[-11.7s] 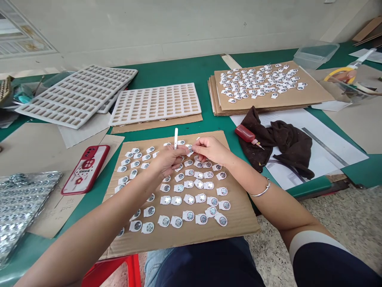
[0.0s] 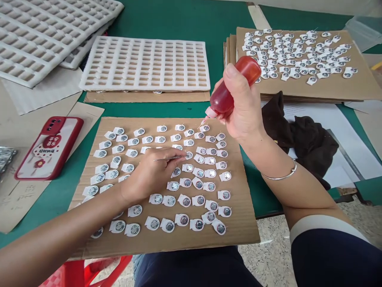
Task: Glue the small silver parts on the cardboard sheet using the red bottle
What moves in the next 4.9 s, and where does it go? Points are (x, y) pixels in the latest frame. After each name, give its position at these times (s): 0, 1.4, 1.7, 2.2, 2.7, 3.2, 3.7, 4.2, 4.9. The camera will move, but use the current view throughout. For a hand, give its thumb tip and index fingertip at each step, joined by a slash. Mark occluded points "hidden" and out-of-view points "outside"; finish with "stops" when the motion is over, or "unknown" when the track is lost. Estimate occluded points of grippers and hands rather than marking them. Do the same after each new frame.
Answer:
red glue bottle: (232, 88) (186, 136) stops
metal tweezers: (170, 159) (187, 200) stops
left hand: (184, 160)/(186, 155) (184, 178)/(191, 171) stops
right hand: (225, 69)/(225, 91) (168, 145)/(181, 142) stops

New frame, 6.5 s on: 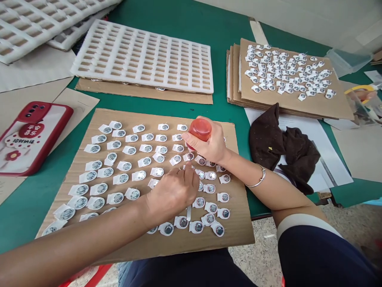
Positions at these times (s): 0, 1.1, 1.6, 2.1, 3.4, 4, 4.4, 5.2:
red glue bottle: (199, 132) (206, 127) (224, 149) (221, 147) stops
metal tweezers: (190, 201) (180, 188) (174, 177) stops
left hand: (187, 179)/(194, 171) (184, 175)/(192, 175) (188, 169)/(192, 172) (184, 172)/(193, 171) (181, 173)/(193, 172) (187, 170)/(193, 172) stops
right hand: (181, 139)/(193, 140) (187, 133)/(197, 131) (208, 153)/(214, 146) (207, 149)/(213, 144) (205, 152)/(210, 148) stops

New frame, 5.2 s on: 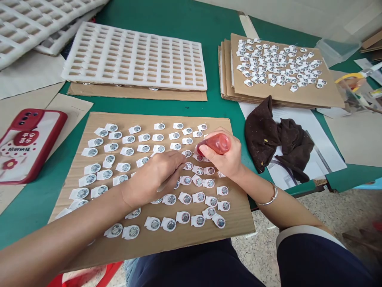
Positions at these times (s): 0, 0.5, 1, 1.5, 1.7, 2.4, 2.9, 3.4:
metal tweezers: (170, 176) (170, 175) (170, 175) (167, 168) (165, 163) (160, 152) stops
left hand: (185, 167)/(191, 168) (185, 165)/(191, 166) (184, 166)/(189, 168) (182, 162)/(188, 165) (181, 159)/(185, 160) (179, 155)/(181, 157) stops

